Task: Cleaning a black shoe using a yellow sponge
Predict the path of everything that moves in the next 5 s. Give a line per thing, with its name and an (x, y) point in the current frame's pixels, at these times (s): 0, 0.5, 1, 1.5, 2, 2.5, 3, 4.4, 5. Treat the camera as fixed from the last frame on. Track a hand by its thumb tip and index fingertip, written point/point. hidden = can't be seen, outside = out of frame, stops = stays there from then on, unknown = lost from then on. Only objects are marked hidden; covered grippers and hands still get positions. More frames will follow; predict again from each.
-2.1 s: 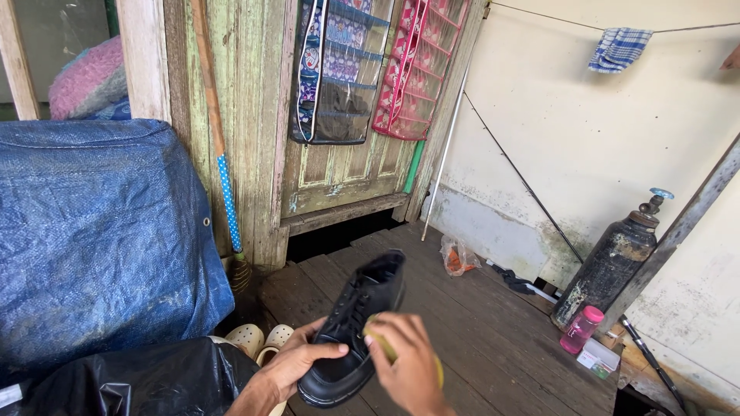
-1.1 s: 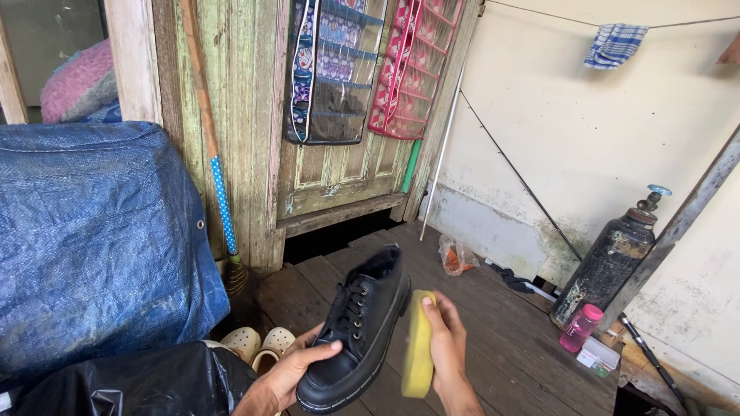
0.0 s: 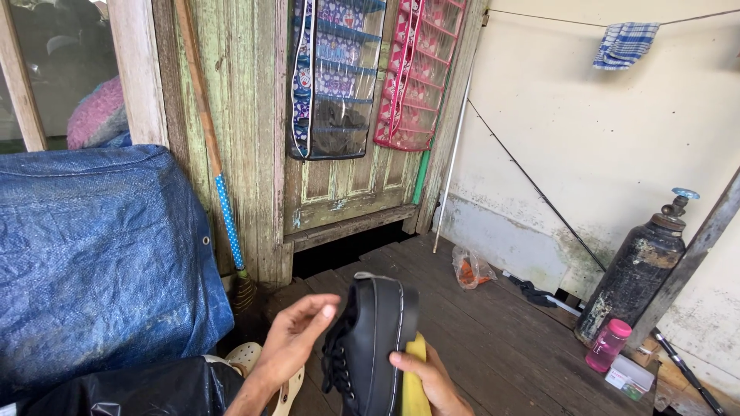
black lace-up shoe: (372, 349) (361, 365) (372, 377) (366, 369) (355, 338) (365, 370) (362, 328) (372, 319) (359, 311)
yellow sponge: (414, 379) (408, 380) (403, 338) (395, 349) (393, 359) (391, 339) (394, 355) (423, 315) (409, 324)
left hand: (329, 309)/(340, 302) (336, 310)/(346, 333) (356, 317)/(379, 328) (340, 315)/(372, 323) (319, 297)/(359, 310) (335, 307)/(378, 330) (343, 305)/(356, 321) (389, 339)/(396, 339) (377, 334)/(386, 324)
right hand: (394, 353)/(390, 331) (381, 355)/(400, 325) (367, 319)/(380, 297) (361, 341)/(356, 321) (357, 352)/(355, 335) (359, 326)/(357, 308) (361, 349)/(361, 332) (409, 301)/(414, 289) (400, 309)/(404, 297)

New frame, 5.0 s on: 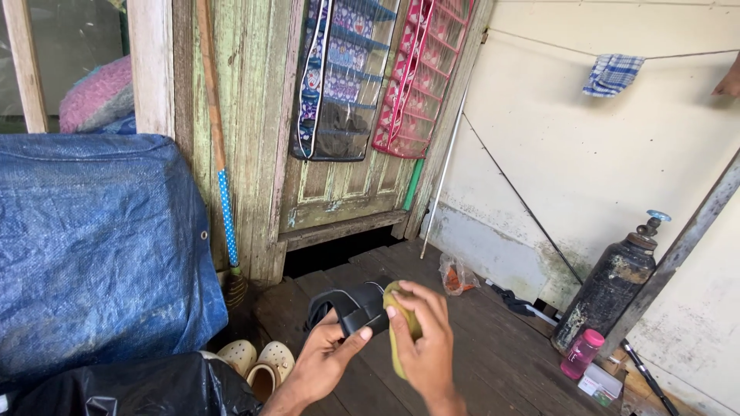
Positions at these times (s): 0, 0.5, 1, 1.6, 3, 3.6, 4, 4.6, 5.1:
black lace-up shoe: (350, 312) (367, 305) (374, 330) (363, 319) (336, 324) (304, 326) (316, 326) (322, 326) (328, 326)
yellow sponge: (401, 327) (396, 351) (410, 317) (420, 321) (388, 342) (388, 345) (426, 351) (407, 345) (391, 344)
left hand: (368, 335)/(377, 326) (347, 297)/(365, 307) (365, 312)/(385, 325) (366, 334)/(370, 347) (355, 332)/(332, 371) (360, 349)/(361, 333) (363, 343)/(346, 360) (372, 356)/(370, 350) (370, 352)/(372, 344)
right hand: (392, 311)/(397, 299) (392, 331)/(398, 328) (392, 307)/(399, 295) (403, 306)/(410, 294) (371, 337)/(374, 326) (347, 350)/(347, 332) (385, 345)/(382, 330) (374, 347)/(369, 334) (379, 339)/(379, 326)

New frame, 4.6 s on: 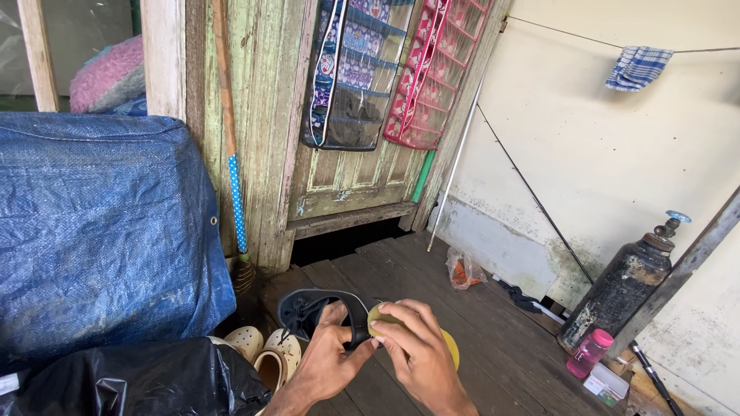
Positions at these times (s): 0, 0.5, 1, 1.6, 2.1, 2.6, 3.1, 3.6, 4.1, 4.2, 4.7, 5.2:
black lace-up shoe: (327, 315) (334, 315) (343, 319) (342, 317) (349, 315) (347, 315) (347, 315) (341, 316) (334, 316) (334, 319) (324, 324) (325, 324)
yellow sponge: (414, 337) (397, 336) (423, 343) (417, 341) (410, 331) (407, 341) (418, 338) (406, 345) (402, 337) (411, 340) (415, 355) (416, 357)
left hand: (377, 348)/(375, 341) (375, 343)/(377, 335) (362, 330)/(355, 349) (372, 332)/(369, 346) (372, 321)/(372, 333) (370, 322)/(364, 344) (363, 321)/(361, 340) (366, 326)/(367, 338) (370, 331)/(366, 338) (376, 342)/(374, 337) (374, 364)/(361, 363) (371, 363)/(357, 361)
right hand: (380, 338)/(375, 325) (386, 331)/(385, 318) (394, 339)/(395, 328) (381, 337)/(382, 323) (397, 323)/(401, 309) (378, 326)/(380, 312) (394, 326)/(397, 313) (378, 321)/(383, 311) (383, 324)/(385, 311) (381, 327)/(381, 314) (370, 350)/(369, 341) (372, 361)/(370, 354)

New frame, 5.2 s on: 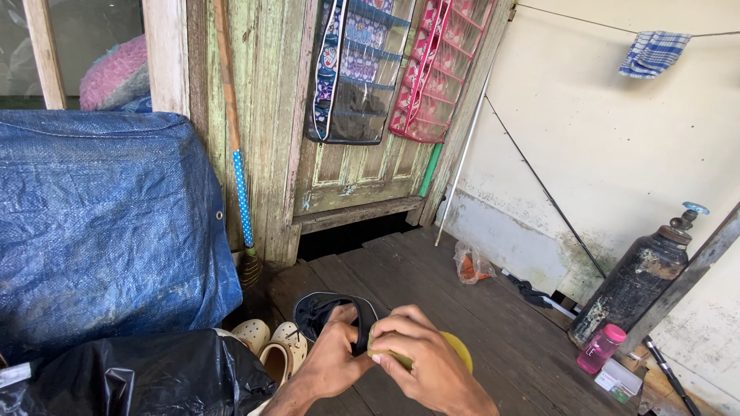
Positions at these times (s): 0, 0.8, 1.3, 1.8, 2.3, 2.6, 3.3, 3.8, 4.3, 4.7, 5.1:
black lace-up shoe: (333, 319) (334, 322) (330, 315) (330, 316) (354, 327) (361, 321) (392, 289) (399, 290) (412, 301) (406, 273) (430, 301)
yellow sponge: (423, 351) (401, 350) (396, 359) (403, 363) (430, 355) (423, 373) (424, 369) (425, 368) (452, 346) (421, 342) (461, 334)
left hand: (379, 358)/(365, 356) (377, 357)/(380, 347) (373, 350)/(372, 337) (370, 360)/(358, 355) (371, 368)/(373, 359) (388, 370)/(382, 361) (376, 300)/(381, 332) (361, 280)/(389, 283) (400, 334)/(404, 319) (418, 340)/(418, 313) (434, 370)/(433, 326)
right hand: (379, 355)/(377, 349) (380, 342)/(377, 333) (380, 322)/(381, 313) (381, 323)/(384, 316) (413, 311)/(409, 306) (415, 313)/(402, 331) (419, 343)/(407, 328) (423, 346)/(410, 325) (461, 309)/(466, 317) (426, 326)/(443, 307) (467, 311)/(475, 287)

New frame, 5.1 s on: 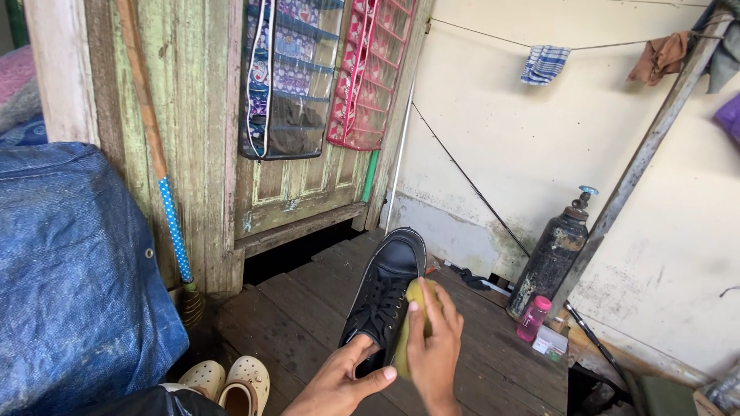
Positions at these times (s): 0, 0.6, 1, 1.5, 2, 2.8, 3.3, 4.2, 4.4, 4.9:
black lace-up shoe: (382, 303) (364, 320) (366, 337) (342, 331) (344, 341) (371, 342) (371, 327) (337, 320) (332, 333) (296, 341)
yellow sponge: (413, 328) (394, 329) (410, 327) (401, 352) (406, 352) (409, 330) (425, 309) (420, 318) (405, 323) (352, 316)
left hand: (392, 367)/(387, 325) (349, 355)/(353, 321) (350, 364)/(355, 323) (315, 336)/(324, 334) (327, 355)/(329, 336) (368, 389)/(368, 371) (377, 396)/(364, 372) (353, 375)/(330, 388) (355, 386)/(341, 390) (322, 393)/(302, 399)
right hand: (416, 306)/(420, 282) (382, 329)/(377, 303) (406, 307)/(404, 284) (373, 353)/(365, 332) (374, 347)/(370, 330) (398, 325)/(395, 310) (412, 306)/(410, 289) (399, 317)/(397, 296) (378, 319)/(374, 301) (342, 321)/(338, 303)

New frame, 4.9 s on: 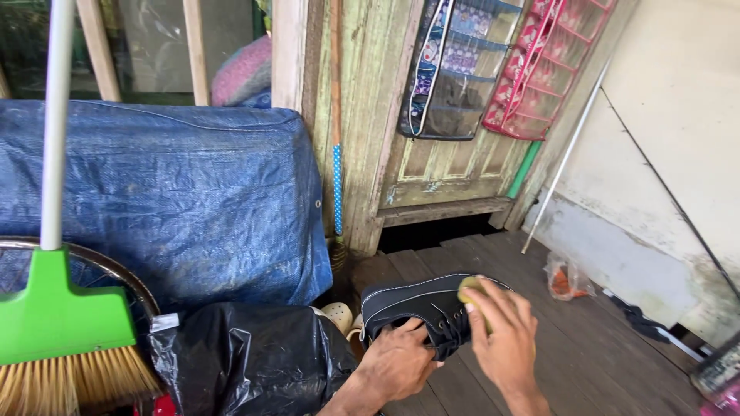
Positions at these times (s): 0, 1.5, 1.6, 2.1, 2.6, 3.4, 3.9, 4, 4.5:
black lace-up shoe: (422, 314) (405, 321) (411, 321) (416, 320) (420, 325) (425, 340) (420, 372) (423, 374) (430, 366)
yellow sponge: (483, 307) (463, 324) (480, 322) (489, 326) (519, 341) outside outside outside outside
left hand: (439, 370)/(418, 369) (409, 379)/(399, 369) (413, 377)/(405, 367) (431, 371)/(399, 372) (421, 361)/(408, 359) (417, 323)/(414, 339) (420, 363)/(412, 377) (421, 364)/(410, 379) (423, 347)/(419, 366)
right hand: (472, 309)/(471, 290) (430, 328)/(420, 316) (445, 326)/(436, 312) (452, 325)/(442, 309) (487, 334)/(475, 316) outside outside/(477, 415) outside/(477, 413) (468, 382)/(470, 381)

